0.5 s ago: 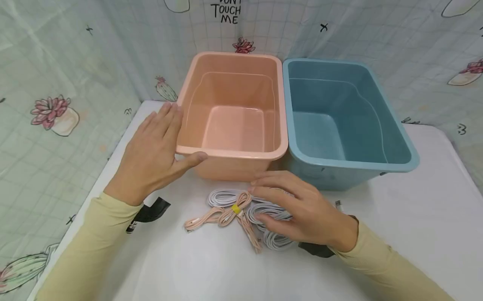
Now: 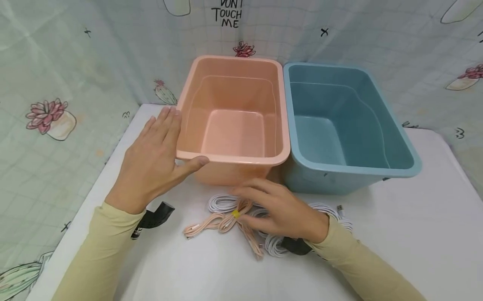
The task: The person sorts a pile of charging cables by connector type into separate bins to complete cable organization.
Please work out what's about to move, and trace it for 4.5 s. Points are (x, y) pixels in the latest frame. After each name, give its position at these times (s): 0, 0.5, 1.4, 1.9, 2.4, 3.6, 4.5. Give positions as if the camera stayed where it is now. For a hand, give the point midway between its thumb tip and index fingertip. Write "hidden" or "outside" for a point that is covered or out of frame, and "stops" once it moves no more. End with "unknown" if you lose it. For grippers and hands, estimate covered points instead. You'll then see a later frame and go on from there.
pink cable with yellow tie: (235, 214) (235, 214) (238, 220) (239, 222) (238, 221) (243, 216) (258, 203)
right hand: (232, 207) (230, 214) (233, 221) (235, 225) (241, 222) (236, 218) (251, 204)

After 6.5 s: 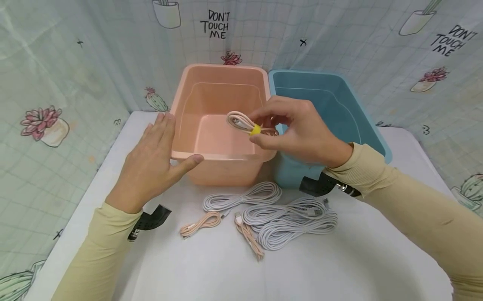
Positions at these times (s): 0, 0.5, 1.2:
pink cable with yellow tie: (254, 128) (242, 101) (228, 80)
right hand: (250, 131) (237, 104) (221, 81)

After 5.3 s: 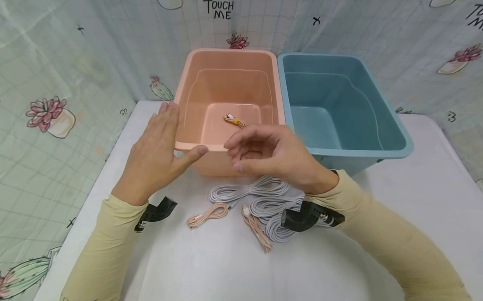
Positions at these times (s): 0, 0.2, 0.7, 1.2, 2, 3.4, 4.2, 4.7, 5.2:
bundled pink charging cable: (208, 214) (208, 214) (208, 214) (208, 214) (206, 215) (204, 223) (205, 224) (204, 222) (201, 217)
right hand: (230, 159) (227, 173) (216, 197) (207, 207) (211, 211) (212, 225) (213, 227) (212, 225) (212, 216)

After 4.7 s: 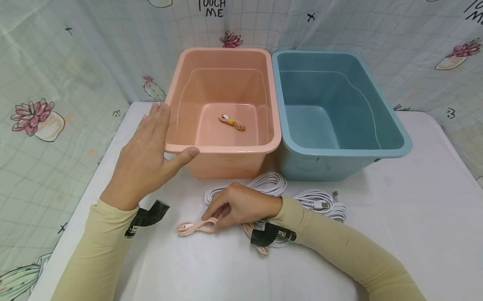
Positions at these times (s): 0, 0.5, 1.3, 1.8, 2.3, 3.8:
bundled pink charging cable: (198, 226) (195, 220) (194, 210) (196, 208) (199, 204) (218, 141)
right hand: (206, 228) (206, 219) (207, 209) (209, 204) (214, 201) (238, 141)

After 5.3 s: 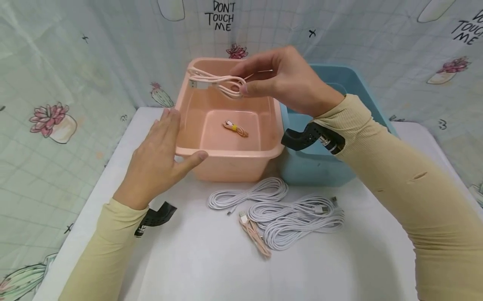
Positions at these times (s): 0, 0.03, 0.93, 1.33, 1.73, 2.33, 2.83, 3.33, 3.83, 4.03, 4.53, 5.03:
bundled pink charging cable: (217, 82) (217, 81) (226, 87) (228, 96) (229, 95) (231, 141) stops
right hand: (234, 83) (234, 83) (235, 87) (238, 94) (239, 94) (238, 90) (237, 91) (234, 89) (232, 103) (233, 113) (235, 160) (241, 218)

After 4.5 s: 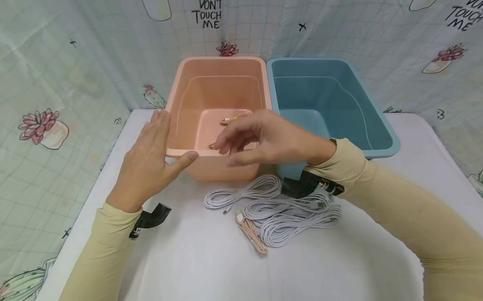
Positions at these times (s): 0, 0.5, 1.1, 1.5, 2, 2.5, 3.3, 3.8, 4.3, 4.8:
bundled pink charging cable: (251, 233) (251, 233) (251, 233) (252, 236) (247, 243) (241, 242) (233, 241) stops
right hand: (221, 159) (230, 217) (236, 231) (237, 236) (231, 236) (231, 234) (232, 230) stops

